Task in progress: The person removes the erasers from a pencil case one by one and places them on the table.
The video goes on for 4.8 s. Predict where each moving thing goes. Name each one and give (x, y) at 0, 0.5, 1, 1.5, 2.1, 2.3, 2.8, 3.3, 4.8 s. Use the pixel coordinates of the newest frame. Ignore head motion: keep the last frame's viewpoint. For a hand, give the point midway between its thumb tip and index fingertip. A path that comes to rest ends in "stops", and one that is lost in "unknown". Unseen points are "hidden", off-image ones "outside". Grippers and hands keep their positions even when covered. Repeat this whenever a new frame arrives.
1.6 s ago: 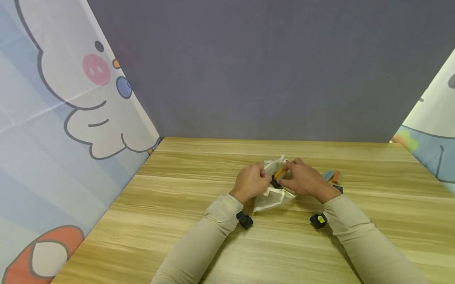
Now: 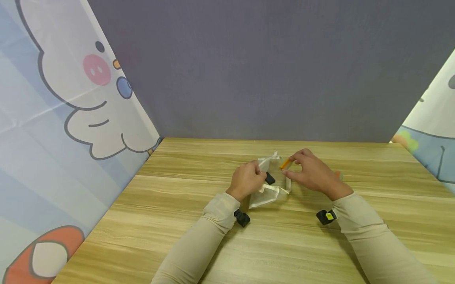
orange eraser: (286, 165) (286, 164) (293, 163) (300, 169) (304, 174) (305, 175) hidden hidden (305, 175)
right hand: (287, 169) (289, 168) (297, 166) (304, 173) (310, 179) (308, 178) (281, 174) (271, 181) (275, 185)

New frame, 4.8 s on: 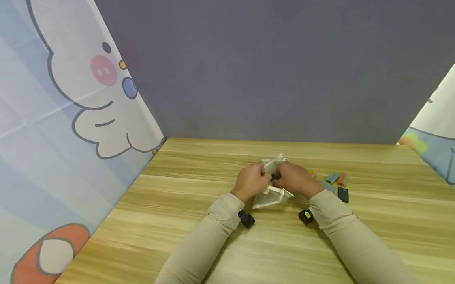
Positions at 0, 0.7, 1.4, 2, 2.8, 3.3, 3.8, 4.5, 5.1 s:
black eraser: (275, 177) (288, 174) (309, 166) (314, 164) (321, 162) (327, 169) (328, 179) (328, 177) (325, 189)
white mesh pencil case: (272, 187) (274, 185) (276, 182) (274, 184) (275, 183) (275, 184) (274, 184) (279, 175) (276, 180)
left hand: (267, 179) (267, 178) (268, 177) (267, 179) (268, 179) (267, 179) (267, 180) (273, 170) (271, 173)
right hand: (279, 186) (293, 183) (314, 172) (319, 171) (326, 167) (333, 174) (335, 186) (336, 185) (332, 195)

